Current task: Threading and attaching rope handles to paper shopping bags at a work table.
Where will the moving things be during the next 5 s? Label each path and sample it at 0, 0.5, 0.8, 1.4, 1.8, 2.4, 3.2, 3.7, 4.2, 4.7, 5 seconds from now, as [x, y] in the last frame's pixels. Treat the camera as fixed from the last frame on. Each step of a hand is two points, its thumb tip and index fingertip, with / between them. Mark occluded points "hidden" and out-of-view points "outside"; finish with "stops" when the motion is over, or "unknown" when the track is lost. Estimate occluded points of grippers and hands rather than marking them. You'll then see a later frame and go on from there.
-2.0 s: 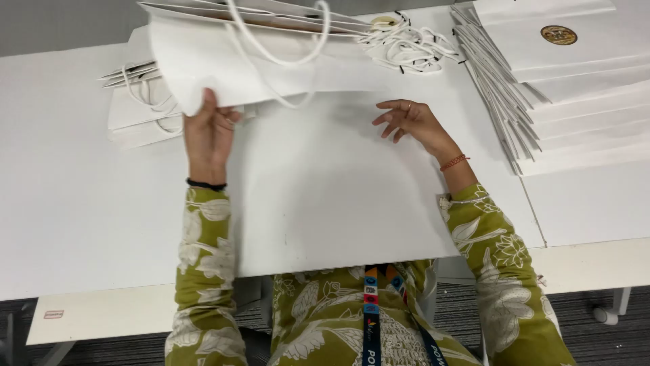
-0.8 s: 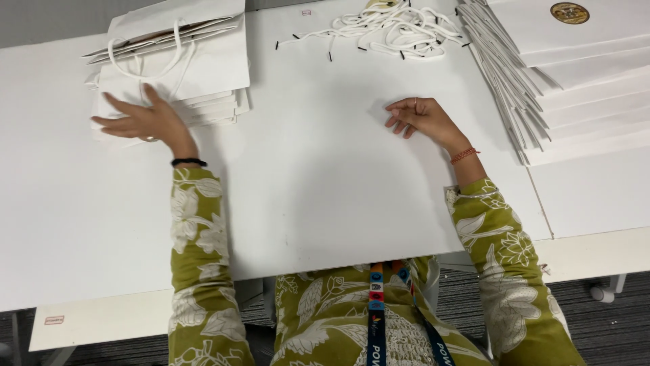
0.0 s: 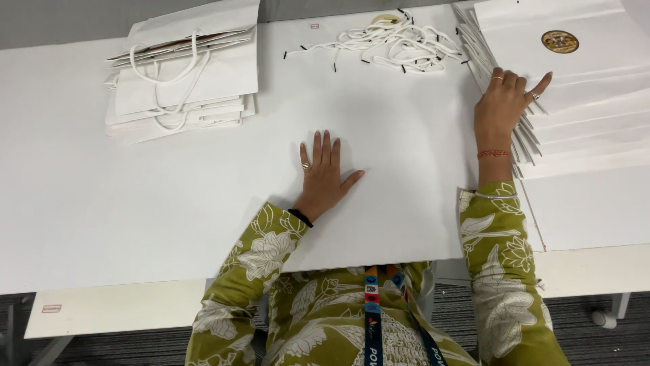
white paper bag with round logo: [564, 43] [535, 28] [451, 53] [365, 185] [365, 183] [372, 167] stops
white rope handle with black tips: hidden hidden hidden hidden [427, 76] [427, 95] [414, 175] [414, 190] stops
left hand: [362, 173]/[339, 141] [359, 167]/[328, 128] [320, 127]/[268, 94] [343, 209]/[351, 163] [341, 209]/[345, 169] [346, 199]/[344, 166] [341, 195]/[342, 168] [341, 195]/[342, 169] [341, 187]/[340, 168] [331, 172]/[346, 170] [338, 175]/[342, 170]
right hand: [499, 94]/[498, 81] [532, 69]/[524, 51] [559, 60]/[563, 59] [419, 96]/[418, 86] [425, 99]/[424, 90] [454, 77]/[455, 70] [366, 146]/[365, 142] [351, 175]/[343, 170] [349, 177]/[345, 176] [356, 175]/[343, 167] [358, 172]/[344, 167]

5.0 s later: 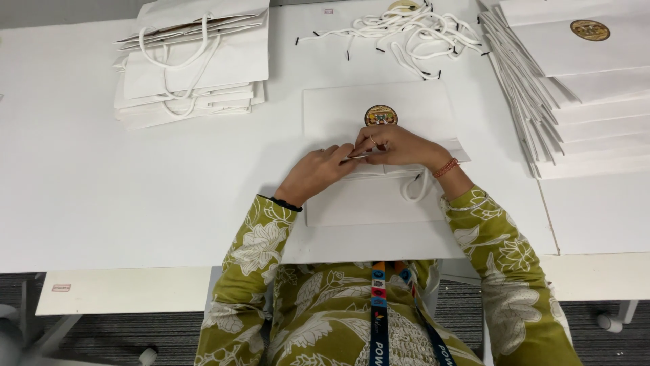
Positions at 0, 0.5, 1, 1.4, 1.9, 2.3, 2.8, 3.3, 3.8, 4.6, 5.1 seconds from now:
white paper bag with round logo: [380, 157] [374, 157] [378, 151] [373, 149] [347, 147] stops
white rope handle with black tips: [421, 181] [420, 179] [423, 163] [400, 113] [381, 117] [375, 142] [360, 136] [363, 131] [360, 131] [359, 133] [360, 128]
left hand: [345, 166]/[350, 161] [354, 169]/[350, 162] [351, 173]/[344, 161] [319, 151]/[336, 149] [320, 167]/[322, 161] [369, 169]/[363, 160] [365, 168]/[359, 160] [370, 158]/[370, 148] [526, 365]/[566, 325] [396, 249]/[409, 236] [329, 304]/[345, 290]
right hand: [366, 163]/[353, 158] [362, 162]/[356, 160] [385, 160]/[373, 142] [446, 90]/[446, 79] [438, 89]/[434, 91] [393, 143]/[381, 137] [388, 157]/[375, 147] [397, 147]/[391, 141] [396, 138]/[389, 139] [406, 155]/[394, 150] [400, 157]/[395, 151]

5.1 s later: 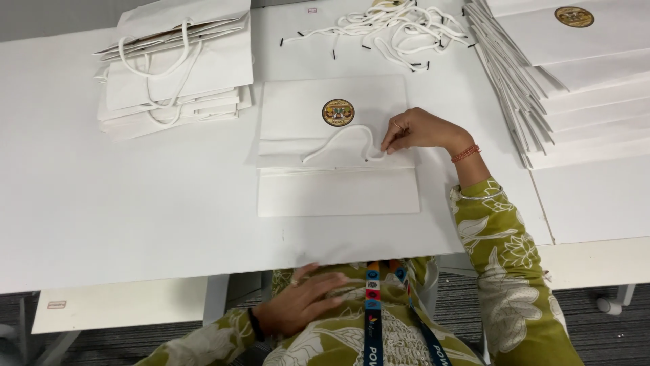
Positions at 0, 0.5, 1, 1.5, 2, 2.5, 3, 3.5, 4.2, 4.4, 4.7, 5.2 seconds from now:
white paper bag with round logo: [337, 147] [341, 150] [345, 149] [345, 145] [345, 147] [345, 148] [355, 141] [356, 141] [366, 153] [364, 150] [362, 150] [359, 153]
white rope handle with black tips: [348, 128] [350, 126] [353, 121] [355, 117] [355, 118] [353, 118] [361, 113] [361, 121] hidden hidden hidden hidden
white rope handle with black tips: hidden hidden hidden hidden hidden hidden hidden [417, 59] [408, 68] [402, 78] [396, 95] [394, 109]
left hand: [326, 306]/[341, 291] [366, 174]/[361, 167] [365, 159]/[372, 147] [366, 157]/[371, 149] [368, 153]/[373, 151] [373, 150]/[374, 146] [353, 150]/[338, 133] [345, 167]/[330, 143] [355, 159]/[354, 123] [352, 152]/[362, 146] [350, 153]/[361, 157] [351, 159]/[361, 160]
right hand: [389, 155]/[384, 149] [381, 154]/[376, 155] [379, 146]/[376, 142] [384, 146]/[375, 134] [385, 141]/[381, 137] [383, 137]/[375, 133] [398, 118]/[391, 112] [422, 97]/[423, 79] [445, 80]/[439, 69] [406, 112]/[399, 98] [385, 151]/[376, 143] [372, 167]/[371, 162]

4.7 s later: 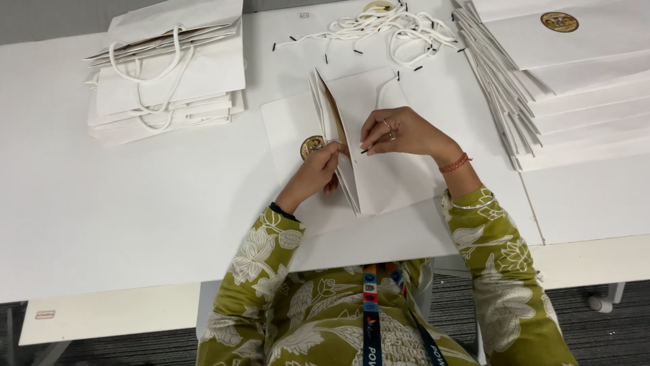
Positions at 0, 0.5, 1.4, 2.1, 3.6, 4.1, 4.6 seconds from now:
white paper bag with round logo: [350, 150] [348, 154] [349, 158] [348, 156] [352, 179] stops
white rope handle with black tips: hidden hidden [321, 130] hidden hidden [302, 166] [303, 166]
white rope handle with black tips: [382, 97] [380, 110] [377, 135] [415, 125] [374, 173] [384, 158] [379, 174]
left hand: [338, 154]/[349, 157] [339, 159]/[349, 161] [348, 169]/[351, 172] [342, 158]/[330, 123] [343, 136]/[344, 130] [339, 135]/[335, 135] [348, 141]/[341, 139]
right hand: [372, 152]/[363, 144] [359, 168]/[358, 163] [383, 132]/[376, 128] [462, 65]/[459, 56] [355, 129]/[356, 120] [362, 134]/[360, 126] [349, 139]/[358, 138]

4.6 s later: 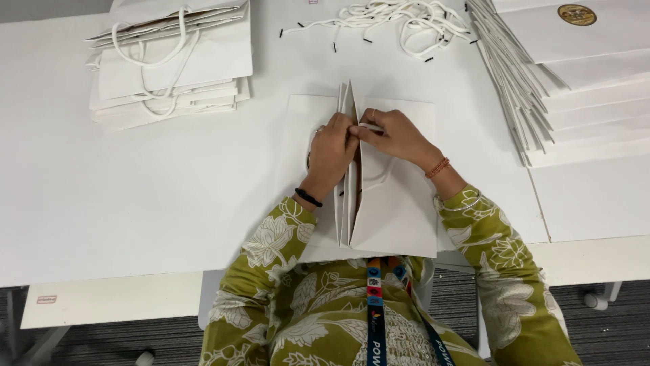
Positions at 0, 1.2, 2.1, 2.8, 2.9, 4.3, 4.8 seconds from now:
white paper bag with round logo: [360, 173] [367, 169] [363, 170] [345, 158] [344, 157] [406, 17] [341, 19]
white rope handle with black tips: [309, 158] [341, 163] [378, 137] [410, 119] [404, 121] [457, 61] [377, 78]
white rope handle with black tips: [386, 168] [413, 115] [402, 131] [435, 104] [425, 116] [469, 60] [380, 60]
left hand: [355, 133]/[349, 130] [354, 140]/[325, 116] [331, 110]/[332, 113] [379, 158]/[362, 164] [375, 157]/[360, 164] [356, 124]/[297, 90] [304, 103]/[283, 73]
right hand: [356, 131]/[366, 130] [426, 103]/[390, 82] [436, 156]/[364, 112] [428, 102]/[416, 94] [406, 117]/[397, 94] [466, 40]/[455, 47] [415, 79]/[416, 79]

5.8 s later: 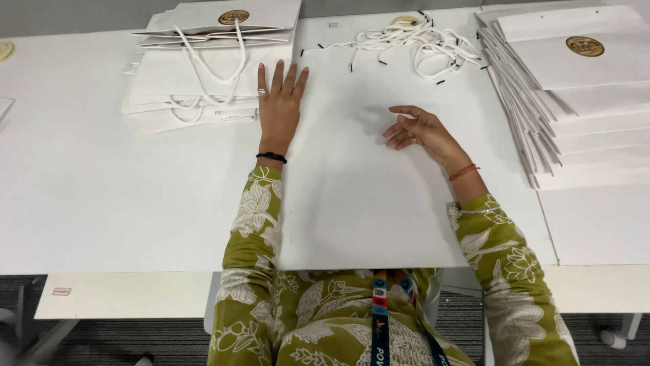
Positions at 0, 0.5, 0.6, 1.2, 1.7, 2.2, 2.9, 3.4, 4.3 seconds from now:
white paper bag with round logo: [218, 49] [197, 47] stops
white paper bag with round logo: [583, 52] [583, 52] [583, 52] [576, 57] [506, 42] [400, 153] [370, 173] [362, 173] [379, 158]
white rope handle with black tips: [218, 99] [199, 96] [194, 95] stops
white rope handle with black tips: [223, 81] [199, 77] stops
white rope handle with black tips: hidden hidden hidden hidden hidden [432, 73] [432, 73] [428, 67] [414, 92]
left hand: [299, 90]/[307, 66] [298, 87]/[291, 64] [323, 106]/[323, 89] [370, 169]/[372, 167] [338, 132]/[339, 118] [261, 103]/[277, 126] [339, 203]/[351, 153] [356, 193]/[348, 149] [354, 176]/[360, 160]
right hand: [401, 115]/[390, 111] [427, 108]/[433, 87] [461, 93]/[479, 68] [532, 97]/[533, 73] [597, 70]/[614, 77] [533, 73]/[521, 78] [426, 105]/[428, 89] [445, 88]/[432, 80] [380, 145]/[370, 137]

